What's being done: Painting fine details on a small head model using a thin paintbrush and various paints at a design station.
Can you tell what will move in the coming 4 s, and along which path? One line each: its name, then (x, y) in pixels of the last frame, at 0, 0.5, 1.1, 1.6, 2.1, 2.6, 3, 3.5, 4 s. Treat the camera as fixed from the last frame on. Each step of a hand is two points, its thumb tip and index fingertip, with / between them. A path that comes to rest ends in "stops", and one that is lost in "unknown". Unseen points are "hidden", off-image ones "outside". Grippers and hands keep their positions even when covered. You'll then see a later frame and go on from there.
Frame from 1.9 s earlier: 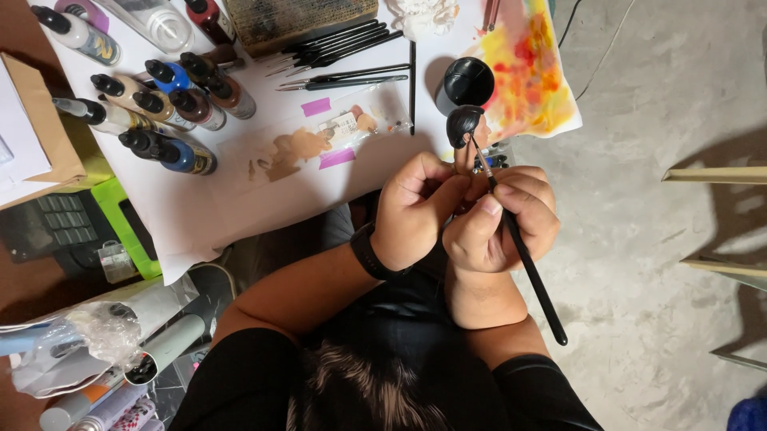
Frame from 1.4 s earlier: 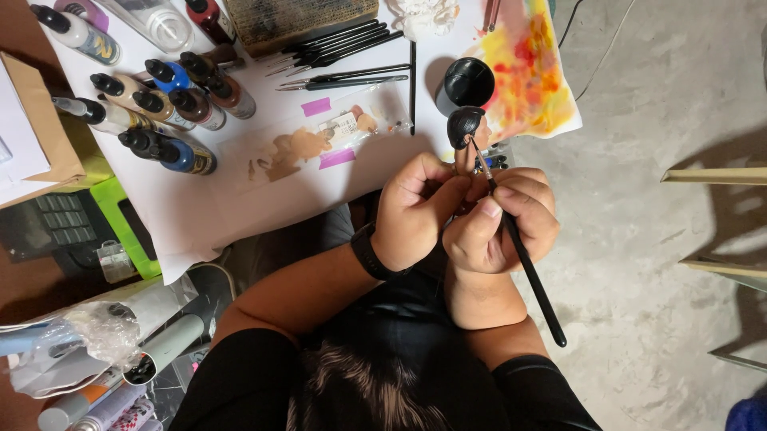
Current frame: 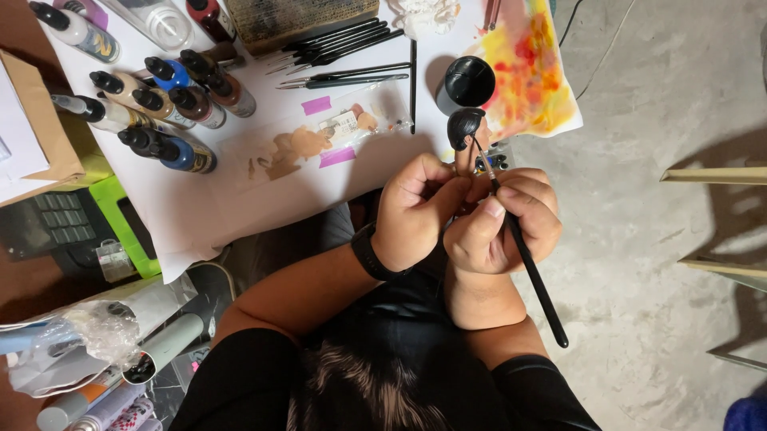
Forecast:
small head model with black hair: (467, 129) (467, 131) (469, 130) (468, 130) (469, 129) (415, 118) (399, 97) (403, 94) (456, 115)
thin black paintbrush: (519, 241) (519, 242) (520, 243) (520, 242) (521, 243) (579, 141) (521, 91) (527, 96) (541, 250)
left hand: (461, 181)/(456, 190) (460, 182)/(456, 189) (462, 182)/(458, 189) (462, 181)/(458, 189) (460, 179)/(456, 186) (412, 156)/(419, 159) (397, 136)/(405, 138) (404, 135)/(408, 139) (452, 157)/(451, 162)
right hand: (494, 202)/(499, 198) (495, 203)/(500, 200) (495, 203)/(500, 199) (495, 204)/(500, 199) (498, 206)/(506, 201) (548, 118)/(556, 111) (497, 86)/(499, 79) (498, 87)/(501, 82) (518, 245)/(530, 222)

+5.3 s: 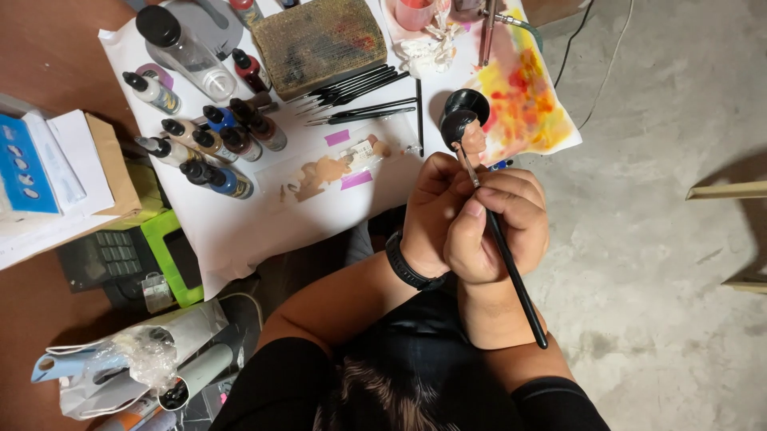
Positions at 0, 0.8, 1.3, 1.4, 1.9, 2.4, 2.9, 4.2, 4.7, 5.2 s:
thin black paintbrush: (501, 244) (494, 238) (496, 238) (496, 238) (495, 240) (492, 236) (487, 235) (493, 240) stops
right hand: (473, 199)/(482, 196) (465, 195)/(475, 190) (468, 192)/(476, 189) (468, 193)/(476, 190) (466, 197)/(474, 192) (464, 192)/(473, 186) (461, 192)/(470, 185) (464, 196)/(473, 192) stops

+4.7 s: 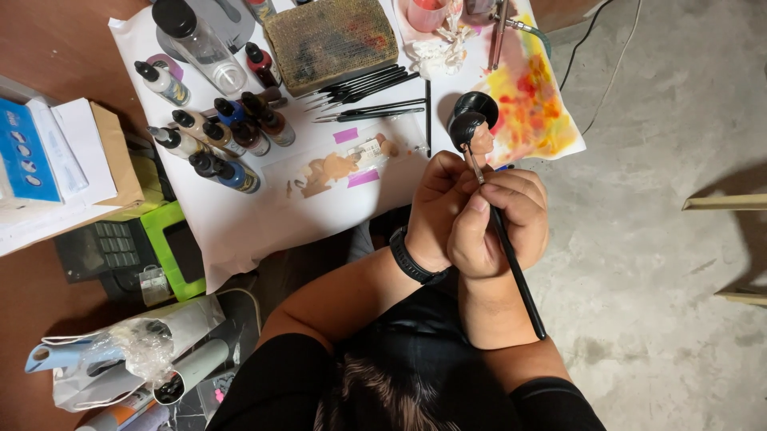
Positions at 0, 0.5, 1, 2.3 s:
small head model with black hair: (472, 134) (472, 135) (471, 132) (435, 134)
thin black paintbrush: (503, 239) (502, 241) (509, 244) (548, 269)
left hand: (475, 176)/(470, 182) (474, 174)/(468, 182) (470, 171)/(466, 180) (443, 170)/(442, 177)
right hand: (477, 196)/(484, 191) (476, 197)/(484, 192) (482, 209)/(490, 203) (523, 236)/(535, 234)

